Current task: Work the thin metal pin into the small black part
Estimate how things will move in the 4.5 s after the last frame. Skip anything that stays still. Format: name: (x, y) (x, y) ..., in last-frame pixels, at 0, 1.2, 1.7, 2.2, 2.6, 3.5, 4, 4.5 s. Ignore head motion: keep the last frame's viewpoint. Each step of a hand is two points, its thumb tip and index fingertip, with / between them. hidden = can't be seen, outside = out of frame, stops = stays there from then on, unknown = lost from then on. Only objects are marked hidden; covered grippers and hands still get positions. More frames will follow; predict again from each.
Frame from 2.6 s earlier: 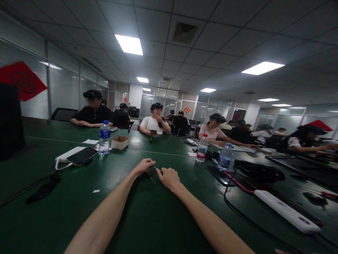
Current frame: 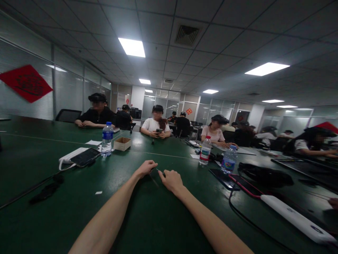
thin metal pin: (157, 170) (157, 170) (157, 169) (157, 169) (157, 170) (152, 178) (155, 170) (156, 170)
right hand: (159, 171)/(165, 176) (159, 171)/(164, 175) (159, 171)/(164, 176) (159, 171)/(165, 176) (159, 171)/(164, 176) (154, 178)/(162, 181) (157, 172)/(164, 176) (158, 171)/(164, 177)

